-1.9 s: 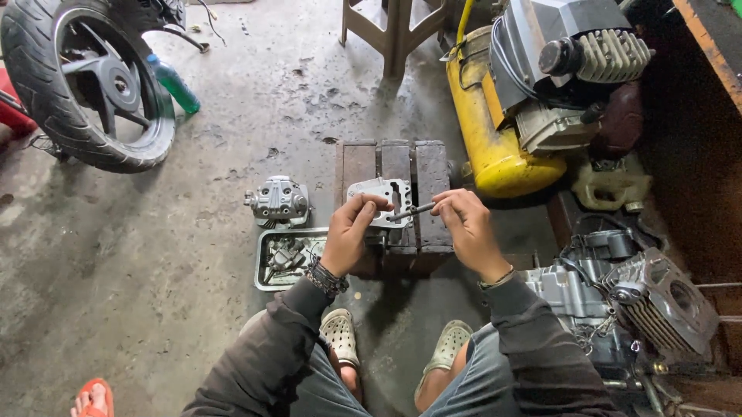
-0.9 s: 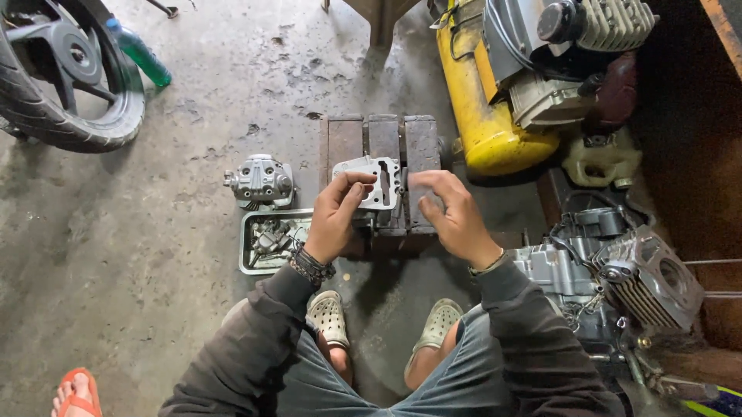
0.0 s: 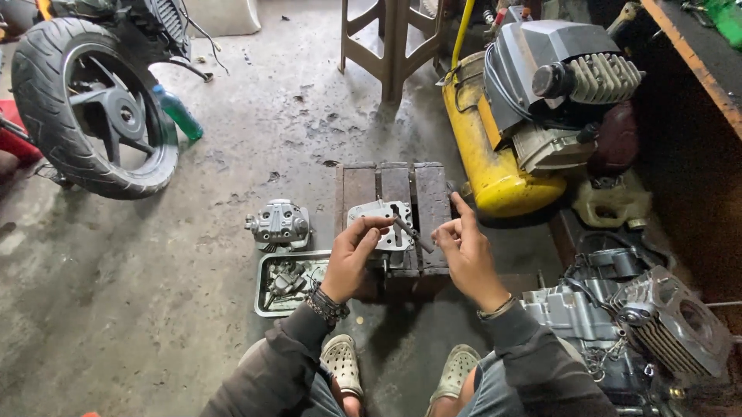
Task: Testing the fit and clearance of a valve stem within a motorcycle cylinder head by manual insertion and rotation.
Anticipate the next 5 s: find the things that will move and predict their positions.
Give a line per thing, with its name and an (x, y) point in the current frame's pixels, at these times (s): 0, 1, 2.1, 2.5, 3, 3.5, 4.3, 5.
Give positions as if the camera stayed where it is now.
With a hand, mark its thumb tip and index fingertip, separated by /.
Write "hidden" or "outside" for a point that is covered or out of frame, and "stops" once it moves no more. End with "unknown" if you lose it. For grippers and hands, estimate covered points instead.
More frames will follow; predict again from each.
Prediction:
right hand: (443, 231)/(455, 195) (463, 211)/(463, 243) (449, 222)/(441, 251) (444, 226)/(438, 246) (462, 214)/(457, 243) (443, 227)/(437, 247) (447, 225)/(440, 249) (443, 231)/(436, 227)

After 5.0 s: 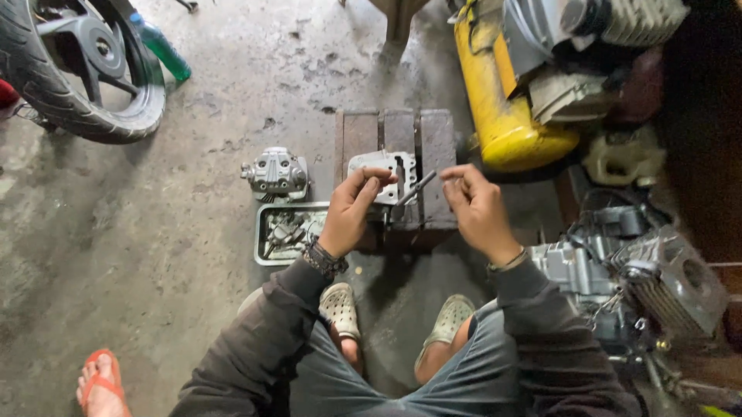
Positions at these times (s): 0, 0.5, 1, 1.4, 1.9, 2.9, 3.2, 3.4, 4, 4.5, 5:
right hand: (450, 184)/(443, 179) (469, 172)/(471, 203) (452, 182)/(444, 171) (449, 184)/(440, 195) (451, 179)/(448, 204) (452, 181)/(445, 194) (455, 183)/(447, 163) (454, 180)/(448, 198) (452, 177)/(449, 202) (450, 178)/(445, 200) (450, 181)/(444, 197)

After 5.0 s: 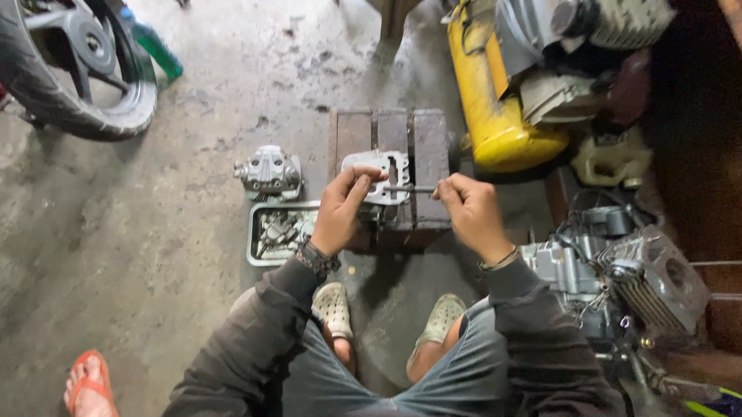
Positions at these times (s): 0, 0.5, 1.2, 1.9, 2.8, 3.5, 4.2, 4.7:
left hand: (365, 178)/(381, 171) (365, 178)/(381, 171) (365, 177)/(381, 171) (365, 177)/(381, 171) (365, 178)/(380, 173) (375, 186)/(382, 159) (367, 181)/(375, 157) (365, 180)/(375, 157)
right hand: (441, 180)/(435, 197) (440, 184)/(432, 161) (428, 189)/(433, 203) (437, 181)/(428, 190) (442, 180)/(438, 166) (443, 180)/(435, 175) (449, 179)/(456, 141) (450, 174)/(440, 203)

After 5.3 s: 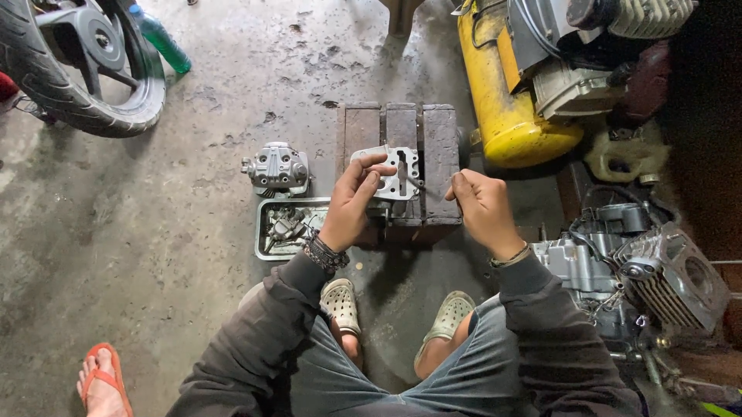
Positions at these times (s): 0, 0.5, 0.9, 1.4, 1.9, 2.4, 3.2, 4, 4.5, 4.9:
right hand: (456, 172)/(448, 199) (454, 173)/(445, 199) (458, 175)/(445, 193) (450, 178)/(440, 154) (464, 171)/(452, 156) (446, 195)/(440, 226) (459, 178)/(449, 202) (456, 177)/(445, 201) (458, 177)/(446, 198) (458, 180)/(452, 158)

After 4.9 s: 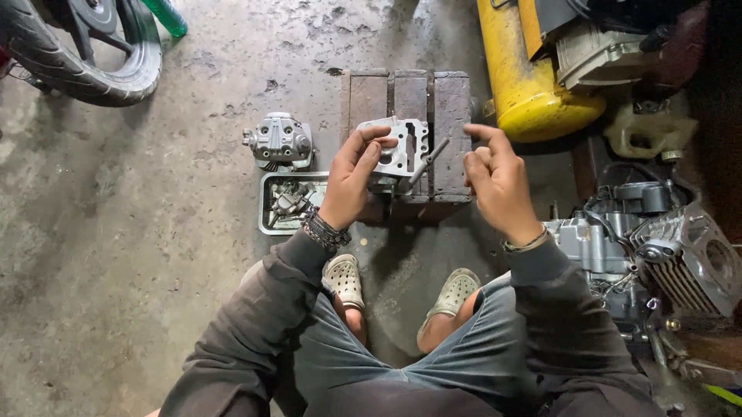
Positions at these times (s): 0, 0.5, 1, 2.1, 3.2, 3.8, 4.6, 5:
right hand: (471, 154)/(465, 130) (470, 153)/(478, 110) (456, 175)/(457, 202) (471, 158)/(456, 154) (455, 163)/(445, 176) (488, 148)/(475, 183) (458, 170)/(448, 197) (465, 163)/(456, 192)

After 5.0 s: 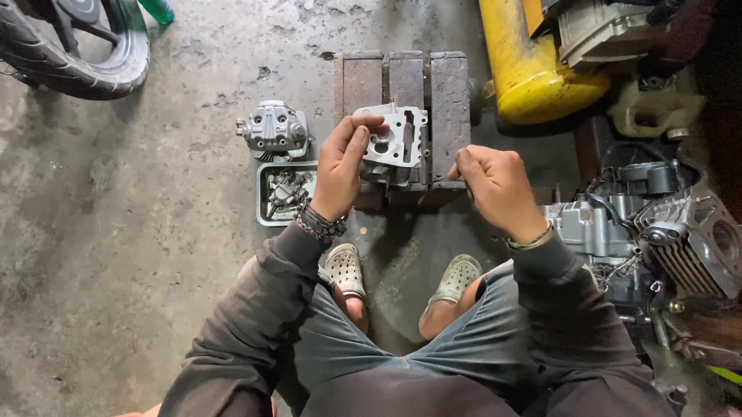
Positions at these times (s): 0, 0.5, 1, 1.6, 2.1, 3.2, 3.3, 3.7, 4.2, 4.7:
valve stem with dark rod-like sleeve: hidden hidden hidden (421, 149) (422, 149) (424, 131) stops
left hand: (364, 128)/(384, 117) (393, 178)/(382, 118) (400, 178)/(364, 96) (401, 175)/(360, 95) (390, 163)/(379, 89) (387, 155)/(387, 92) (388, 156)/(386, 91) (389, 157)/(385, 91) (404, 158)/(383, 90) (403, 149)/(402, 120)
right hand: (463, 148)/(455, 179) (455, 160)/(451, 136) (437, 152)/(419, 133) (428, 148)/(429, 145) (426, 151)/(437, 149) (425, 137)/(437, 128) (425, 137)/(437, 128) (425, 136)/(437, 128) (424, 138)/(430, 127) (444, 135)/(441, 123)

